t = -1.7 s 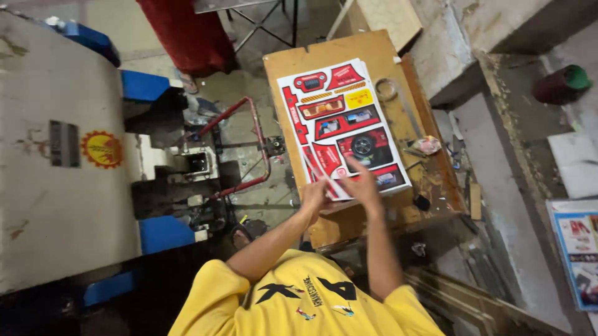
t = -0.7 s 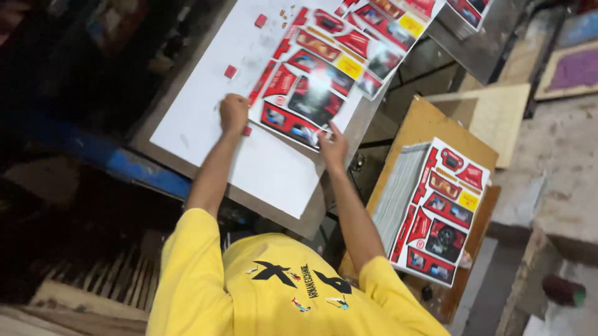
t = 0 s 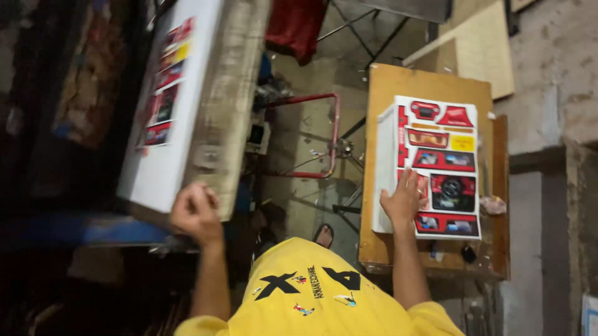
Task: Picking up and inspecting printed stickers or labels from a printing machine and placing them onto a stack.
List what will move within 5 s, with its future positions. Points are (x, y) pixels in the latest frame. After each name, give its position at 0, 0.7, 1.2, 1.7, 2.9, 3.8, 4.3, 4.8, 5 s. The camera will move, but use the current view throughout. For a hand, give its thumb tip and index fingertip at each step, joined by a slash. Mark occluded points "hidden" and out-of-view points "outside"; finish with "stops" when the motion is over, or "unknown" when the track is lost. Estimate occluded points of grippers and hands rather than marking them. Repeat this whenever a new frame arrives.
red car sticker sheet: (437, 168) (440, 162) (401, 148) (245, 75) hidden outside stops
red car sticker sheet: hidden hidden (430, 156) (430, 156) (430, 156) (368, 132) (231, 88) (174, 100) (174, 100)
left hand: (197, 186)/(205, 185) (418, 215)/(419, 222) (387, 181)/(393, 170) (194, 124)/(196, 129) (388, 227)/(391, 223) (339, 177)/(336, 164) (190, 128)/(190, 130) (164, 152)/(164, 151) (251, 194)/(256, 195)
right hand: (383, 192)/(409, 169) (439, 209)/(447, 186) (422, 191)/(415, 181) (275, 126)/(278, 111) (400, 208)/(406, 189) (400, 181)/(388, 176) (269, 132)/(275, 117) (336, 166)/(335, 155) (401, 196)/(418, 181)

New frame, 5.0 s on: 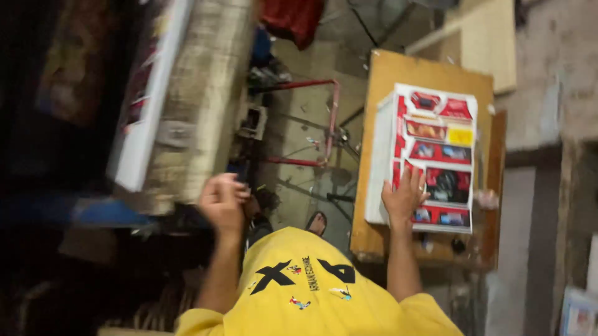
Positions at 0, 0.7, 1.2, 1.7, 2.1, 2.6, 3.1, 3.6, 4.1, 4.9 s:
red car sticker sheet: (434, 159) (431, 147) (371, 122) (245, 65) (199, 74) hidden hidden hidden hidden outside
red car sticker sheet: hidden hidden (427, 158) (427, 158) (427, 158) (427, 158) (433, 153) (404, 132) (270, 64) outside
left hand: (230, 174)/(236, 175) (414, 199)/(411, 207) (354, 171)/(358, 166) (189, 108)/(192, 114) (146, 125)/(139, 132) (314, 185)/(318, 182) (395, 204)/(401, 207) (400, 176)/(399, 157) (210, 114)/(211, 122) (188, 163)/(193, 164)
right hand: (389, 184)/(407, 169) (430, 192)/(440, 172) (394, 178)/(388, 167) (264, 120)/(271, 103) (238, 129)/(233, 114) (390, 198)/(410, 181) (413, 195)/(423, 179) (435, 191)/(435, 180) (296, 117)/(297, 100) (408, 177)/(424, 163)

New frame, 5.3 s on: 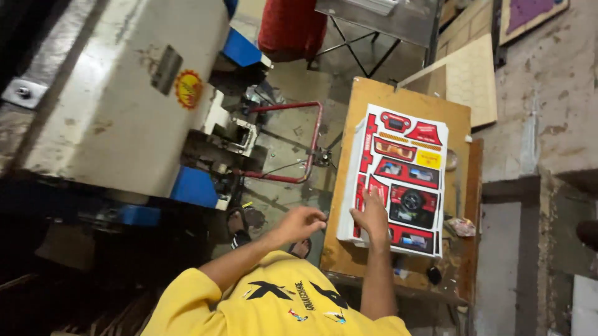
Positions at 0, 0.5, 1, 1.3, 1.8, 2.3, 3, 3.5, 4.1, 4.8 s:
red car sticker sheet: (400, 179) (394, 171) (337, 121) (254, 74) (201, 87) hidden hidden outside stops
red car sticker sheet: hidden hidden (407, 175) (407, 175) (407, 175) (407, 175) (400, 168) (312, 104) (230, 101) hidden
left hand: (323, 225)/(323, 220) (368, 214)/(372, 218) (289, 162)/(292, 159) (189, 117)/(191, 126) (134, 124)/(131, 129) (300, 200)/(302, 196) (384, 212)/(387, 210) (267, 160)/(275, 165) (171, 129)/(165, 134) (298, 202)/(300, 201)
right hand: (353, 210)/(368, 187) (384, 207)/(397, 193) (354, 179)/(350, 169) (263, 132)/(268, 119) (248, 142)/(248, 126) (358, 212)/(375, 194) (415, 221)/(431, 213) (341, 176)/(343, 152) (239, 143)/(237, 125) (356, 211)/(372, 192)

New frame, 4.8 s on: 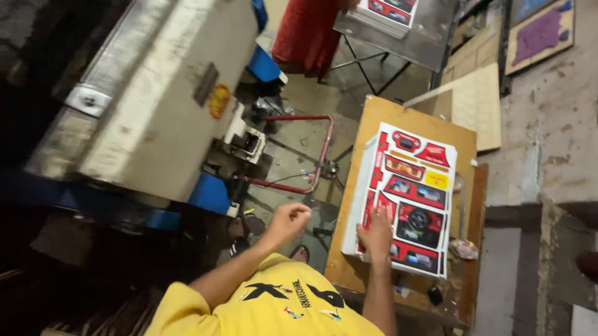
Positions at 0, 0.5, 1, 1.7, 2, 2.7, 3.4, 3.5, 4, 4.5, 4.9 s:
red car sticker sheet: (409, 198) (414, 186) (368, 154) (225, 80) (201, 77) hidden hidden hidden (300, 11) (300, 11) hidden
red car sticker sheet: hidden hidden (408, 189) (408, 189) (408, 189) (408, 189) (382, 159) (351, 144) (251, 83) (199, 81) hidden
left hand: (307, 212)/(309, 210) (379, 216)/(379, 224) (341, 185)/(346, 175) (172, 102)/(168, 104) (147, 123)/(150, 131) (357, 237)/(357, 235) (356, 190)/(360, 179) (327, 181)/(333, 174) (192, 110)/(191, 114) (138, 119)/(138, 122) (301, 193)/(305, 194)
right hand: (362, 225)/(378, 207) (386, 216)/(397, 200) (379, 218)/(371, 216) (244, 125)/(254, 108) (278, 144)/(279, 128) (362, 215)/(377, 196) (393, 222)/(393, 211) (378, 206)/(373, 200) (265, 127)/(271, 115) (279, 149)/(280, 136) (366, 215)/(388, 199)

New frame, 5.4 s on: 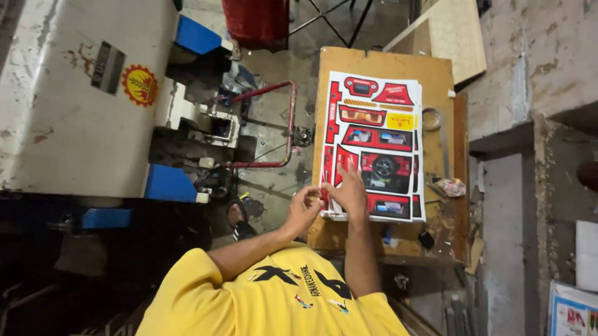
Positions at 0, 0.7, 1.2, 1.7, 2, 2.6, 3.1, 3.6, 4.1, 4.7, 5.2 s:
red car sticker sheet: (372, 146) (293, 118) (139, 100) (52, 111) (52, 111) (52, 111) (52, 111) (52, 111) (52, 111) hidden hidden
red car sticker sheet: hidden (394, 154) (394, 154) (394, 154) (394, 154) (363, 147) (330, 124) (219, 96) (150, 100) hidden hidden
red car sticker sheet: hidden hidden hidden hidden hidden hidden (381, 151) (381, 151) (381, 151) (377, 161) (361, 163)
left hand: (321, 202)/(321, 193) (250, 165)/(254, 158) (113, 142)/(118, 144) (62, 149)/(72, 149) (239, 192)/(243, 188) (333, 196)/(336, 195) (272, 164)/(276, 149) (126, 136)/(128, 140) (83, 146)/(83, 145) (317, 212)/(319, 211) (316, 191)/(318, 194)
right hand: (324, 186)/(340, 163) (326, 175)/(323, 162) (196, 135)/(201, 118) (252, 152)/(249, 140) (320, 194)/(339, 171) (340, 185)/(350, 165) (343, 179)/(339, 171) (201, 131)/(206, 114) (230, 146)/(226, 134) (331, 185)/(336, 167) (330, 186)/(342, 168)

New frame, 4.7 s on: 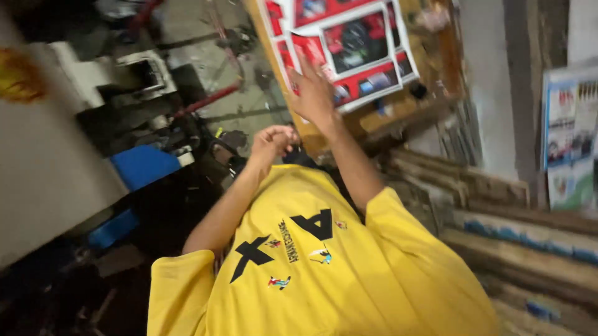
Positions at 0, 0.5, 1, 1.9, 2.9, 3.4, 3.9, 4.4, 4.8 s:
red car sticker sheet: (336, 33) (318, 46) (314, 44) outside (265, 61) (93, 63) outside outside hidden
left hand: (290, 133)/(291, 131) (278, 109)/(282, 111) (286, 121)/(289, 123) (263, 56)/(250, 29) (236, 121)/(243, 120) (111, 149)/(134, 148) (11, 155)/(21, 158) (22, 221)/(34, 213) (277, 143)/(277, 134)
right hand: (292, 95)/(289, 70) (291, 97)/(295, 68) (289, 89)/(292, 63) (342, 80)/(338, 70) (319, 105)/(329, 76) (237, 79)/(224, 62) (101, 114)/(87, 86) (225, 109)/(218, 81) (284, 109)/(283, 76)

